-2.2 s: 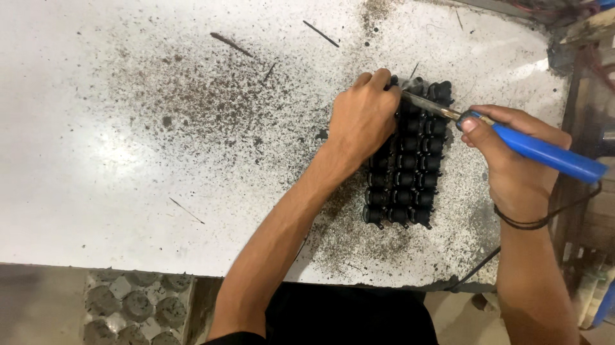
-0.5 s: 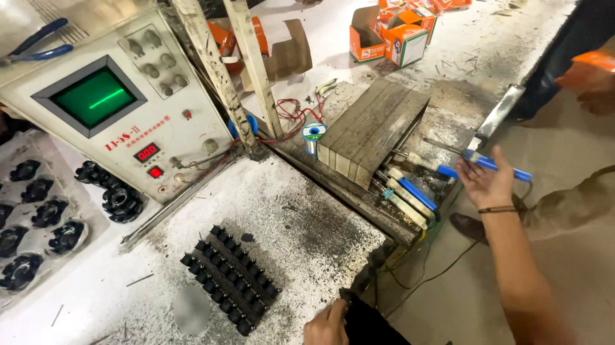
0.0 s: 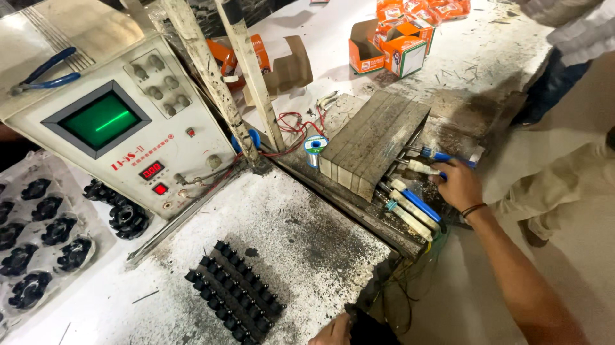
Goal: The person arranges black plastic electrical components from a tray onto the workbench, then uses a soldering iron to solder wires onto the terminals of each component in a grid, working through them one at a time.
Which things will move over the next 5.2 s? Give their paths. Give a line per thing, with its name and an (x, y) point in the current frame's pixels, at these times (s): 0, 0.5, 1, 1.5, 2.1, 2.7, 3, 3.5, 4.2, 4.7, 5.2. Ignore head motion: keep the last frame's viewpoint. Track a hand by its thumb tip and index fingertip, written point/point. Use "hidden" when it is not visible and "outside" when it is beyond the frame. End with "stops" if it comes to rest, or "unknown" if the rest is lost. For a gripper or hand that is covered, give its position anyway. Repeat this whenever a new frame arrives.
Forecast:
blue soldering iron with cream collar: (406, 194) (430, 195) (326, 294) (295, 318) (348, 300) (339, 317) (340, 311) (338, 308) (332, 312) (337, 284) (321, 301)
left hand: (350, 314)/(350, 304) (348, 312)/(346, 305) (339, 299)/(345, 297) (319, 306)/(325, 302) outside/(240, 344) outside/(255, 342) outside/(256, 342) outside/(259, 343) outside/(255, 343) outside (246, 342)/(248, 331)
right hand: (424, 171)/(428, 161) (433, 204)/(437, 191) (352, 303)/(349, 284) (305, 315)/(294, 292) (344, 307)/(332, 295) (332, 321)/(322, 310) (333, 314)/(324, 307) (330, 310)/(322, 301) (324, 315)/(317, 302) (330, 284)/(324, 280) (312, 304)/(310, 292)

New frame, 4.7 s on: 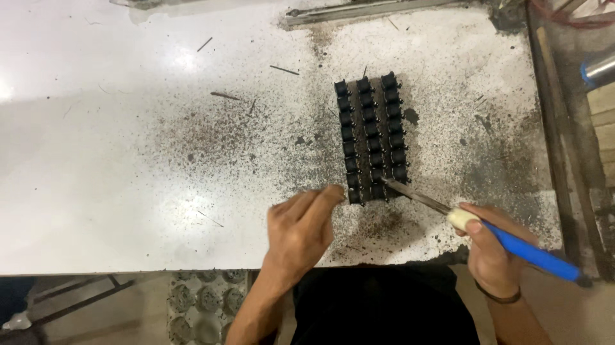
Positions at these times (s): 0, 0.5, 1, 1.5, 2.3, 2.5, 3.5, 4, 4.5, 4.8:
blue soldering iron with cream collar: (477, 225) (444, 223) (448, 219) (451, 219) (447, 219) (447, 217) (442, 203) (444, 197) stops
left hand: (329, 200)/(341, 191) (346, 187)/(354, 180) (350, 184)/(355, 181) (348, 188)/(354, 180) (347, 183)/(354, 176) (350, 184)/(353, 177) (347, 170)/(351, 164) stops
right hand: (471, 220)/(462, 208) (435, 217)/(436, 203) (442, 216)/(436, 202) (444, 214)/(439, 202) (441, 214)/(439, 199) (440, 214)/(438, 200) (436, 198)/(433, 185) (440, 191)/(432, 181) (446, 186)/(438, 175) (441, 188)/(436, 177)

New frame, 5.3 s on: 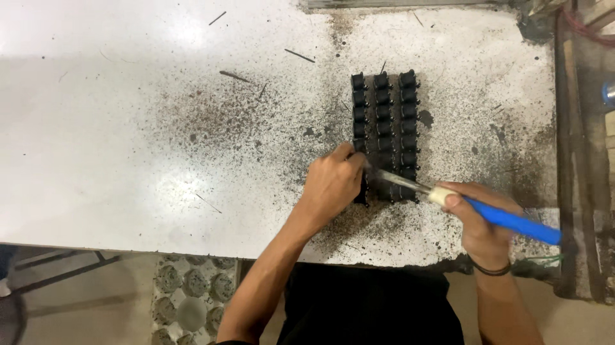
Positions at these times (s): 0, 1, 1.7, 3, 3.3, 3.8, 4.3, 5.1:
blue soldering iron with cream collar: (457, 200) (451, 184) (451, 186) (448, 176) (449, 172) (450, 173) (449, 173) (451, 158)
left hand: (357, 164)/(360, 160) (354, 149)/(359, 145) (354, 152)/(361, 147) (350, 136)/(362, 129) (355, 135)/(363, 127) (353, 138)/(362, 128) (355, 134)/(362, 131) (344, 109)/(360, 96)
right hand: (449, 195)/(446, 183) (447, 175)/(438, 165) (447, 180)/(440, 168) (444, 167)/(439, 156) (446, 164)/(439, 154) (449, 164)/(441, 155) (446, 164)/(440, 154) (446, 149)/(442, 138)

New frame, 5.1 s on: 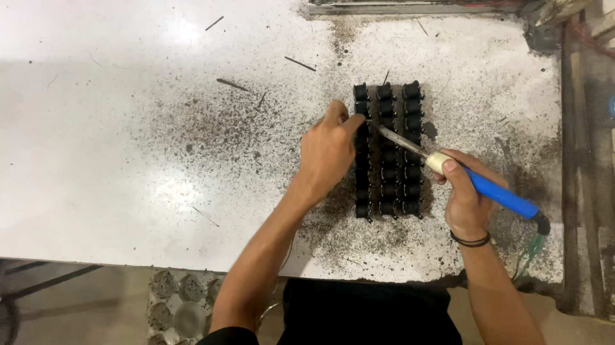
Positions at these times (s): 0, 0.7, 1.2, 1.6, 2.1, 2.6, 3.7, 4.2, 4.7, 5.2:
blue soldering iron with cream collar: (455, 171) (451, 167) (452, 167) (452, 168) (451, 149) (450, 148) (449, 147) (446, 131) stops
thin solder wire: (290, 247) (294, 246) (297, 246) (295, 243) (289, 246) hidden (293, 246) (307, 226) stops
left hand: (345, 120)/(363, 107) (355, 129)/(362, 126) (357, 127)/(364, 124) (361, 123)/(364, 121) (345, 95)/(362, 85) (359, 108)/(365, 104) (361, 108)/(362, 106) (350, 87)/(362, 77) (357, 91)/(362, 89) (357, 95)/(358, 96)
right hand: (450, 162)/(445, 149) (450, 159)/(441, 150) (450, 160)/(441, 150) (448, 159)/(442, 150) (448, 140)/(442, 130) (446, 138)/(440, 129) (446, 138)/(442, 127) (441, 122)/(438, 112) stops

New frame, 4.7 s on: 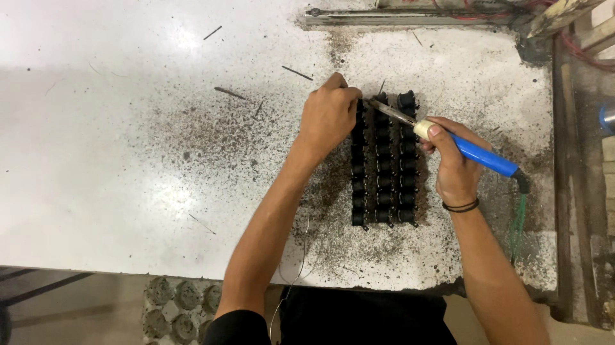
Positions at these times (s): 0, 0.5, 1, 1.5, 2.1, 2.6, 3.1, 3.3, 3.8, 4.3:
blue soldering iron with cream collar: (439, 137) (439, 138) (438, 138) (440, 138) (441, 138) (450, 147) (441, 151) (480, 140) (464, 139) (465, 136)
thin solder wire: (307, 235) (308, 234) (305, 236) (307, 234) (308, 234) (303, 240) (298, 252) (284, 276) hidden hidden
left hand: (353, 100)/(358, 98) (353, 104)/(355, 104) (354, 99)/(357, 100) (351, 100)/(354, 101) (353, 103)/(356, 103) (348, 112)/(351, 105) (355, 117)/(357, 114) (361, 109)/(367, 104) (369, 104)/(377, 98) (371, 102)/(373, 106)
right hand: (435, 128)/(430, 119) (437, 129)/(431, 120) (434, 128)/(430, 121) (437, 129)/(432, 120) (437, 129)/(433, 120) (447, 136)/(441, 127) (431, 147)/(429, 135) (480, 128)/(473, 120) (462, 131)/(456, 123) (465, 128)/(455, 123)

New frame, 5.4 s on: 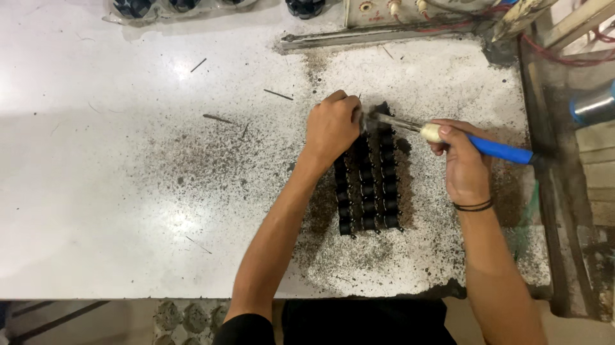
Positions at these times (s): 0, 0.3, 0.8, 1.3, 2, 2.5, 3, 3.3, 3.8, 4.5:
blue soldering iron with cream collar: (448, 137) (452, 159) (446, 154) (447, 154) (446, 155) (458, 175) (452, 173) (453, 172) (454, 172) (456, 176)
left hand: (355, 111)/(356, 108) (353, 125)/(356, 120) (356, 126)/(359, 125) (357, 126)/(360, 126) (356, 126)/(359, 122) (354, 144)/(359, 137) (360, 140)/(364, 139) (360, 144)/(362, 142) (359, 144)/(363, 139) (362, 141)/(361, 136)
right hand: (447, 130)/(438, 125) (451, 151)/(444, 141) (445, 146)/(435, 139) (449, 145)/(438, 141) (445, 148)/(437, 141) (458, 167)/(451, 158) (450, 166)/(440, 157) (454, 163)/(443, 156) (457, 164)/(446, 156) (458, 170)/(452, 158)

